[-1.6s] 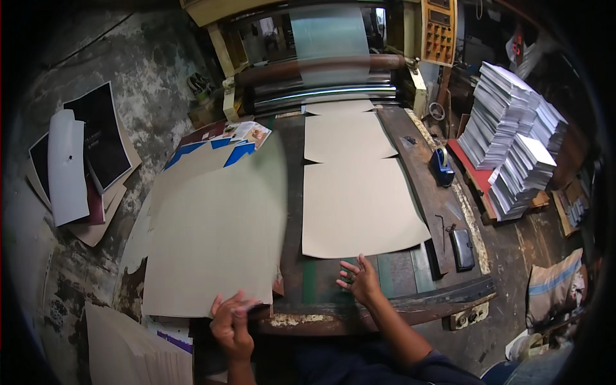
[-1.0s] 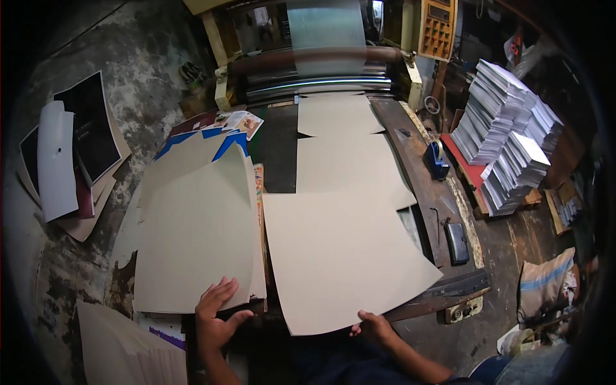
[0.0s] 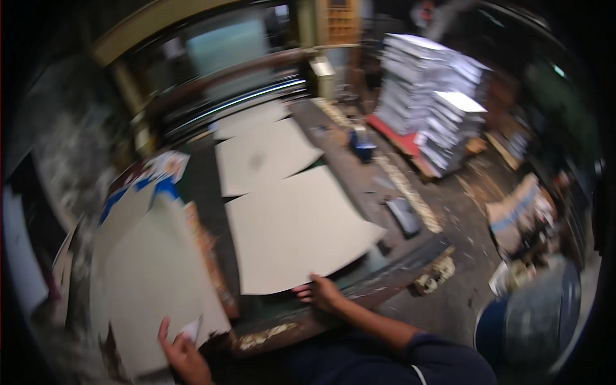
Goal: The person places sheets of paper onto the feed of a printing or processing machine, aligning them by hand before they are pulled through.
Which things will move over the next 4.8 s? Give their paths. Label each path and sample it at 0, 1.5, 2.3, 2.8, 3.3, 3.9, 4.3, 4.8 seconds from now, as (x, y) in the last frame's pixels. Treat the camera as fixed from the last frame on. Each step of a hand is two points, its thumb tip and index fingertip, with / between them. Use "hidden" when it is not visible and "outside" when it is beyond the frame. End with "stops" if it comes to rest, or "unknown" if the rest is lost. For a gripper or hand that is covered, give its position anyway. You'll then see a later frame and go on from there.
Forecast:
beige paper sheet: (294, 229) (259, 180) (259, 180) (259, 180) (259, 180) (259, 180) hidden hidden
beige paper sheet: (159, 284) (307, 276) (289, 227) (264, 157) stops
beige paper sheet: hidden (151, 294) (139, 293) (153, 298) (253, 290) (306, 256) (312, 231) (219, 148)
beige paper sheet: hidden hidden hidden hidden (169, 310) (158, 284) (168, 256) (162, 271)
left hand: (184, 336)/(172, 322) (225, 346)/(199, 320) (199, 337)/(198, 325) (132, 339)/(136, 329) (267, 380)/(260, 369) (204, 346)/(196, 334) (182, 347)/(182, 340) (180, 372)/(185, 360)
right hand: (311, 273)/(299, 281) (326, 328)/(321, 335) (318, 275)/(315, 273) (335, 270)/(323, 267) (326, 290)/(316, 290) (324, 302)/(318, 309) (310, 273)/(303, 276) (304, 277)/(294, 271)

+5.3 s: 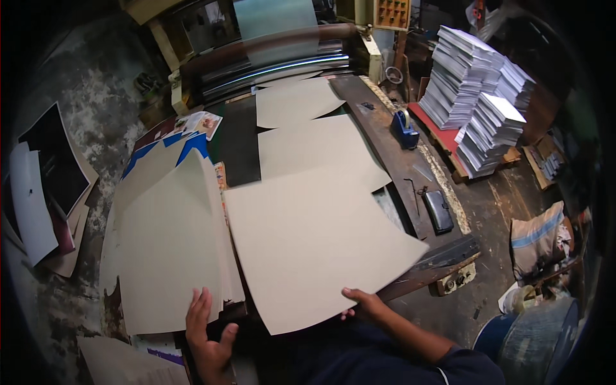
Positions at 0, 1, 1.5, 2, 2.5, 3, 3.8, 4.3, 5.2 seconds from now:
beige paper sheet: (318, 245) (327, 212) (286, 100) stops
beige paper sheet: (168, 250) (161, 245) (274, 235) (339, 259) (346, 258) (336, 226) (304, 81) stops
beige paper sheet: hidden hidden hidden (162, 250) (168, 251) (167, 250) (253, 236) (344, 278) (348, 257)
left hand: (238, 326)/(216, 299) (181, 309)/(192, 301) (281, 355)/(282, 343) (223, 310)/(215, 299) (224, 311)/(213, 302) (212, 308)/(207, 302) (259, 346)/(263, 343) (297, 357)/(302, 356) (266, 307)/(285, 309)
right hand: (345, 291)/(338, 299) (352, 268)/(343, 271) (353, 275)/(335, 266) (358, 304)/(350, 312) (361, 312)/(350, 324) (353, 270)/(340, 279) (350, 247)/(323, 249) (390, 321)/(376, 316) (351, 294)/(343, 296)

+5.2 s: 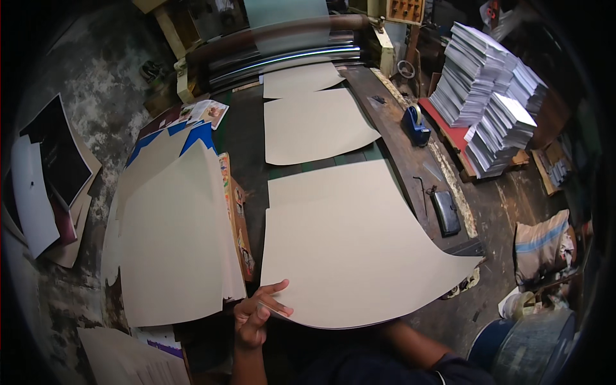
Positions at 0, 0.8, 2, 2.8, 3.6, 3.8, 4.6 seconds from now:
beige paper sheet: (327, 181) (324, 151) (327, 120) (313, 109) (299, 78) stops
beige paper sheet: hidden hidden (355, 101) (338, 101) (322, 96) (247, 96) (247, 96)
beige paper sheet: (351, 260) (356, 218) (361, 220) (346, 166) (330, 160) (333, 203) (327, 205)
left hand: (265, 309)/(284, 310) (254, 282)/(273, 285) (283, 177)/(270, 171) (271, 113)/(257, 111) (180, 212)/(170, 189) (207, 274)/(191, 251) (172, 296)/(185, 293)
right hand: (352, 294)/(344, 295) (349, 249)/(343, 251) (347, 260)/(337, 264) (336, 238)/(327, 240) (326, 201)/(320, 208) (333, 246)/(323, 253) (348, 252)/(337, 257)

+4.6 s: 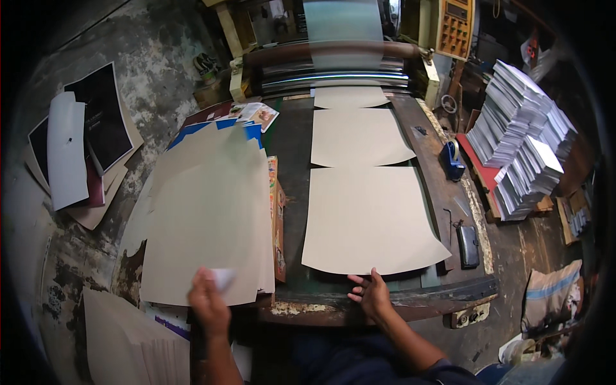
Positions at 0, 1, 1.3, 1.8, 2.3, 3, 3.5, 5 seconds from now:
beige paper sheet: (371, 219) (349, 170) (349, 170) (349, 170) (349, 170) (349, 170) (349, 170) hidden
beige paper sheet: (202, 221) (375, 279) (368, 270) (370, 237) (374, 213) (369, 170) stops
beige paper sheet: hidden hidden hidden hidden hidden (337, 346) (371, 276) (371, 134)
beige paper sheet: hidden (207, 229) (203, 223) (208, 221) (238, 223) (378, 264) (381, 269) (364, 236)
left hand: (207, 276)/(218, 276) (250, 301)/(243, 282) (228, 290)/(226, 283) (247, 296)/(247, 286) (263, 301)/(269, 294) (308, 344)/(319, 340) (302, 330)/(316, 336) outside/(361, 370)
right hand: (375, 269)/(363, 273) (383, 330)/(374, 335) (382, 327)/(371, 335) (387, 281)/(373, 288) (384, 262)/(373, 265) (394, 319)/(378, 318) (377, 358)/(370, 355) (376, 274)/(366, 283)

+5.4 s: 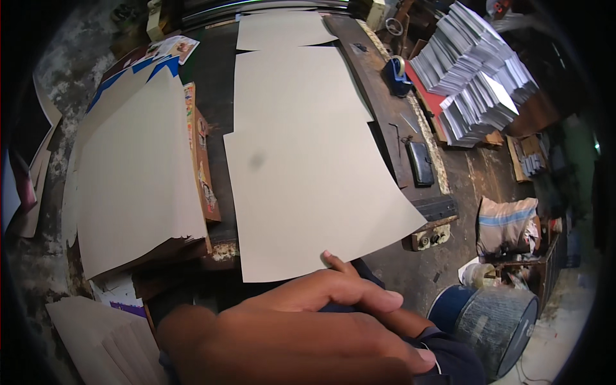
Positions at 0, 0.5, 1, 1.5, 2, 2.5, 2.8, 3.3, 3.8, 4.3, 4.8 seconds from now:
beige paper sheet: (313, 202) (318, 181) (314, 141) (275, 21) stops
beige paper sheet: (135, 173) (135, 173) (135, 173) (112, 162) (266, 149) (326, 185) (288, 163) (239, 36) stops
beige paper sheet: hidden hidden hidden hidden (107, 176) (124, 157) (92, 189) (211, 181) (300, 183) (323, 211) (302, 166)
bundle of beige sheets: (96, 342) (96, 342) (96, 342) (96, 342) (96, 342) (96, 342) (96, 342) (96, 342) (96, 374) (90, 351) (102, 370)
left hand: outside (267, 212)/(251, 185) (190, 234)/(173, 195) (121, 216)/(140, 216) (218, 265)/(200, 233) (182, 233)/(174, 215) (123, 219)/(135, 212) (270, 297)/(263, 285) (114, 348)/(89, 349) (89, 363)/(78, 366) outside/(154, 380)
right hand: (327, 249)/(318, 258) (326, 235)/(311, 244) (321, 186)/(304, 195) (316, 164)/(305, 168) (316, 207)/(306, 215) (335, 250)/(322, 257) (339, 215)/(325, 220) (360, 196)/(335, 196) (349, 237)/(342, 241) (341, 266)/(325, 275) (337, 210)/(322, 216)

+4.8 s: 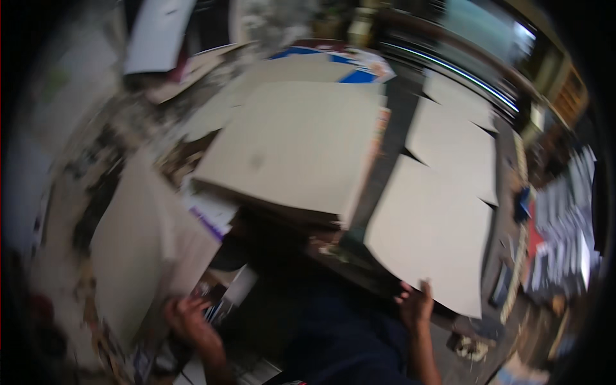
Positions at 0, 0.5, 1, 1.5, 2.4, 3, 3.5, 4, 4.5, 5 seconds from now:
beige paper sheet: (433, 231) (498, 102) stops
bundle of beige sheets: (135, 245) (128, 265) (159, 274) (254, 145) (304, 134) stops
beige paper sheet: hidden hidden hidden hidden (307, 121) (309, 115) (441, 183) (458, 169) (470, 143) (490, 117)
beige paper sheet: hidden hidden hidden hidden hidden hidden (328, 122) (336, 121) (306, 107) (435, 177)
left hand: (175, 302)/(175, 293) (156, 314)/(165, 301) (149, 365)/(147, 351) (157, 224)/(164, 207) (335, 219)/(340, 183) (288, 163)/(293, 180) (351, 195)/(353, 170) (336, 209)/(337, 190) (262, 172)/(272, 173) (359, 241)/(351, 202)
right hand: (429, 280)/(414, 278) (344, 260)/(320, 256) (182, 254)/(188, 247) (354, 131)/(342, 127) (424, 199)/(418, 194) (420, 217)/(408, 216) (425, 234)/(417, 237) (436, 193)/(427, 195) (452, 162)/(441, 161) (420, 240)/(412, 245)

